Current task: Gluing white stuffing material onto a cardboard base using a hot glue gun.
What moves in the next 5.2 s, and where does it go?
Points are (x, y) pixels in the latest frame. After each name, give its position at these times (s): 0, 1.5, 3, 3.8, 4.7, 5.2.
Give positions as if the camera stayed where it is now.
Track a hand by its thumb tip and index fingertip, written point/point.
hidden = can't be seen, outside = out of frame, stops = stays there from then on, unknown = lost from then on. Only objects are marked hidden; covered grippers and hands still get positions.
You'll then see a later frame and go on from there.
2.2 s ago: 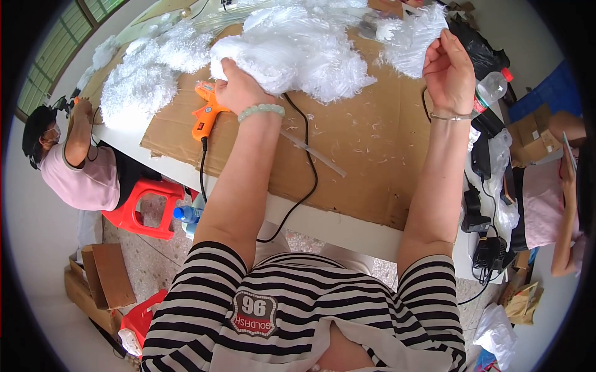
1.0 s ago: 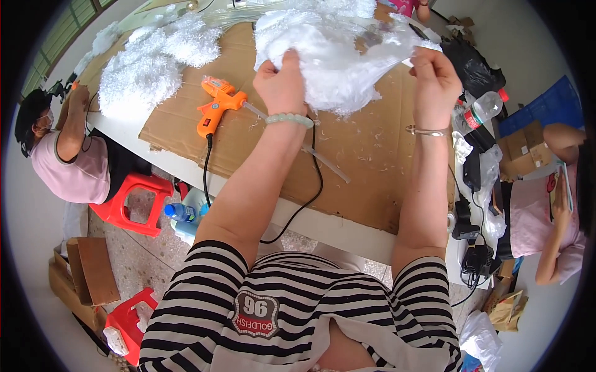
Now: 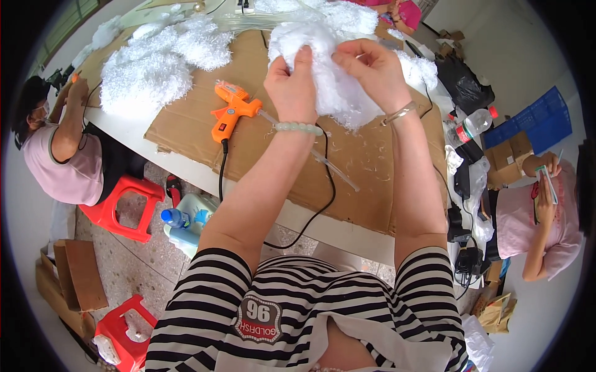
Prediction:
stack of white fringed fabric pieces: (312, 60) (319, 80) (319, 83) (285, 68) (313, 79) (294, 75)
left hand: (302, 46)/(304, 60) (308, 62)/(308, 72) (298, 63)/(298, 67) (248, 63)/(255, 60) (302, 59)/(299, 59) (281, 62)/(280, 62)
right hand: (342, 56)/(343, 51) (342, 66)/(345, 64) (361, 54)/(358, 58) (355, 32)/(351, 30) (320, 66)/(321, 65) (396, 47)/(389, 45)

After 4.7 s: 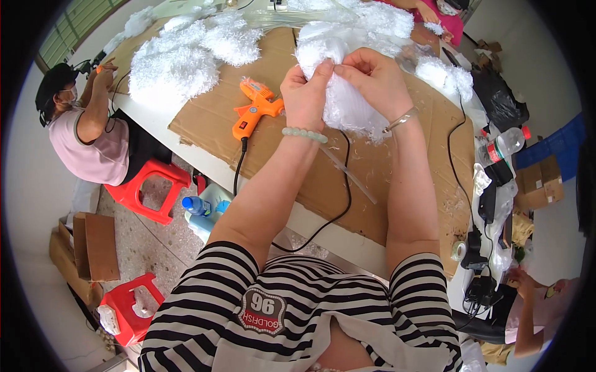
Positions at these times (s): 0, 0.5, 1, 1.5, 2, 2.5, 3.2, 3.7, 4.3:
stack of white fringed fabric pieces: (337, 82) (318, 77) (322, 76) (329, 75) (343, 83) (306, 79) (327, 82) (337, 91) (317, 74)
white fringed fabric piece: hidden hidden hidden hidden hidden (466, 70) (379, 67) hidden hidden
white fringed fabric piece: hidden hidden hidden hidden hidden hidden hidden (357, 69) (400, 46)
left hand: (325, 61)/(323, 61) (305, 63)/(305, 62) (286, 59)/(294, 60) (314, 58)/(317, 55) (333, 69)/(332, 69) (284, 63)/(290, 67) (305, 57)/(311, 63) (326, 68)/(324, 66) (291, 63)/(295, 60)
right hand: (344, 69)/(346, 68) (424, 52)/(416, 50) (417, 49)/(413, 45) (343, 57)/(345, 50) (360, 58)/(366, 59) (498, 68)/(491, 60) (406, 49)/(402, 43) (371, 56)/(373, 57) (430, 44)/(428, 43)

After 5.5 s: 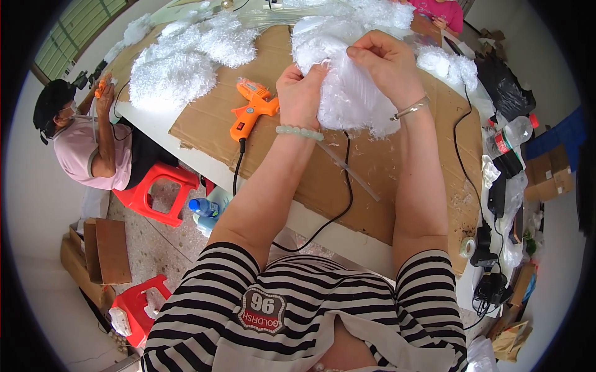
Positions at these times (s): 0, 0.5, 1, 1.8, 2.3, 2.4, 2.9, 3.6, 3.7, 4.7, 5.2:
stack of white fringed fabric pieces: (333, 84) (302, 72) (320, 71) (330, 75) (298, 78) (307, 75) (307, 78) (322, 79) (326, 80) (308, 74) (308, 74)
white fringed fabric piece: (352, 74) (480, 34) hidden hidden hidden hidden hidden hidden hidden hidden hidden
white fringed fabric piece: hidden hidden hidden hidden (470, 48) (456, 46) (367, 70) hidden hidden hidden hidden
white fringed fabric piece: hidden hidden hidden hidden hidden hidden hidden hidden hidden (510, 70) (354, 47)
left hand: (323, 61)/(322, 61) (282, 62)/(287, 61) (297, 53)/(300, 51) (327, 63)/(324, 56) (281, 66)/(284, 66) (282, 64)/(290, 61) (283, 62)/(294, 59) (300, 59)/(306, 58) (307, 58)/(311, 58) (280, 64)/(283, 64) (292, 52)/(304, 48)
right hand: (351, 50)/(353, 52) (507, 47)/(500, 48) (380, 49)/(386, 42) (346, 57)/(343, 55) (495, 44)/(493, 43) (473, 34)/(472, 37) (386, 56)/(387, 58) (391, 60)/(403, 57) (395, 53)/(410, 52) (525, 69)/(515, 53) (372, 61)/(370, 59)

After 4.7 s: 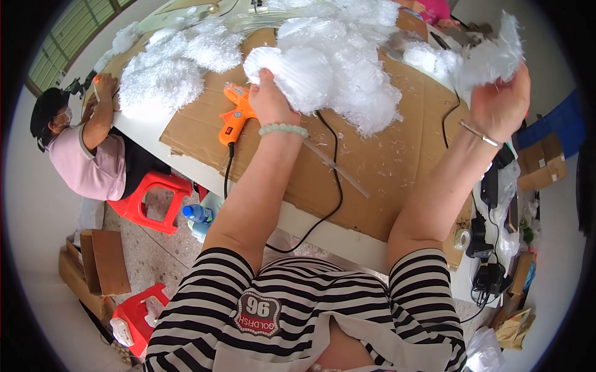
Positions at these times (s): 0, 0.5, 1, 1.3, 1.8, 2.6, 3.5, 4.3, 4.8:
stack of white fringed fabric pieces: (292, 77) (291, 77) (312, 84) (313, 80) (300, 80) (310, 86) (299, 84) (287, 80) (297, 80)
white fringed fabric piece: (492, 58) (336, 48) hidden hidden hidden hidden hidden hidden hidden
white fringed fabric piece: hidden hidden hidden (329, 65) (454, 48) hidden hidden hidden hidden
white fringed fabric piece: hidden hidden hidden hidden hidden (326, 78) (354, 71) hidden hidden
white fringed fabric piece: hidden hidden hidden hidden hidden hidden hidden (398, 13) (339, 54)
left hand: (263, 70)/(266, 69) (273, 57)/(286, 52) (295, 60)/(298, 59) (296, 65)/(298, 62) (270, 67)/(280, 64) (292, 64)/(297, 65) (273, 67)/(281, 65) (260, 73)/(267, 72) (265, 69)/(274, 65)
right hand: (508, 55)/(496, 41) (354, 60)/(353, 58) (316, 65)/(319, 63) (343, 46)/(347, 46) (477, 36)/(471, 33) (326, 55)/(328, 56) (367, 61)/(373, 54) (435, 16)/(426, 15) (356, 43)/(363, 43)

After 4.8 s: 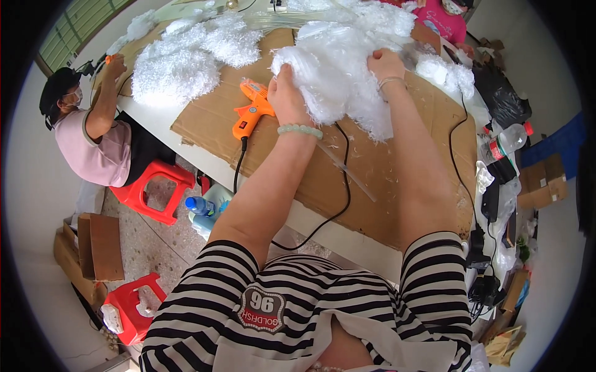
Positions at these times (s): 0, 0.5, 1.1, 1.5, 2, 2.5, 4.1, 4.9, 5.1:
stack of white fringed fabric pieces: (314, 82) (326, 89) (332, 97) (298, 83) (324, 85) (313, 84) (339, 92) (341, 102) (327, 75)
white fringed fabric piece: hidden hidden hidden (456, 15) (361, 56) hidden hidden hidden hidden
left hand: (283, 68)/(292, 66) (304, 65)/(311, 70) (320, 69)/(322, 69) (282, 73)/(285, 73) (296, 64)/(305, 65) (288, 64)/(294, 62) (309, 68)/(318, 71) (331, 72)/(334, 73) (301, 67)/(308, 68)
right hand: (372, 52)/(378, 52) (330, 64)/(337, 60) (339, 72)/(348, 70) (490, 35)/(484, 35) (378, 42)/(388, 40) (377, 132)/(381, 101) (491, 46)/(488, 44) (362, 85)/(365, 83) (483, 68)/(480, 64)

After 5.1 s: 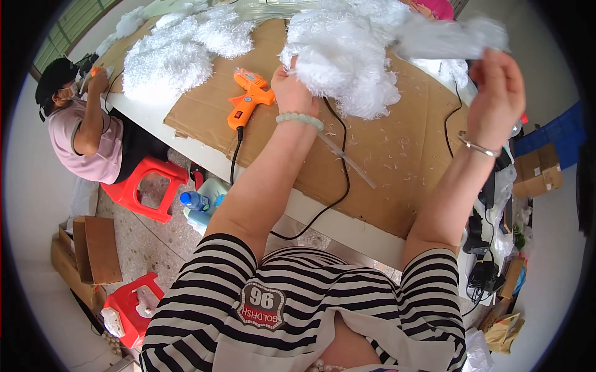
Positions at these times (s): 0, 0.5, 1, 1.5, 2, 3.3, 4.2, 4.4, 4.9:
stack of white fringed fabric pieces: (321, 63) (330, 78) (335, 88) (311, 76) (337, 86) (331, 85) (318, 80) (334, 83) (323, 63)
white fringed fabric piece: (452, 39) (365, 62) hidden hidden hidden hidden hidden hidden hidden
white fringed fabric piece: hidden hidden hidden (489, 79) (385, 105) stops
left hand: (295, 55)/(302, 56) (298, 53)/(309, 53) (330, 59)/(333, 60) (282, 54)/(294, 54) (313, 57)/(322, 57) (315, 62)/(325, 61) (297, 54)/(304, 52) (323, 58)/(325, 55) (306, 59)/(305, 57)
right hand: (478, 54)/(475, 51) (372, 48)/(382, 51) (354, 63)/(358, 64) (513, 69)/(505, 66) (381, 63)/(386, 61) (385, 66)/(391, 62) (402, 75)/(406, 77) (390, 61)/(394, 59) (414, 50)/(414, 49)

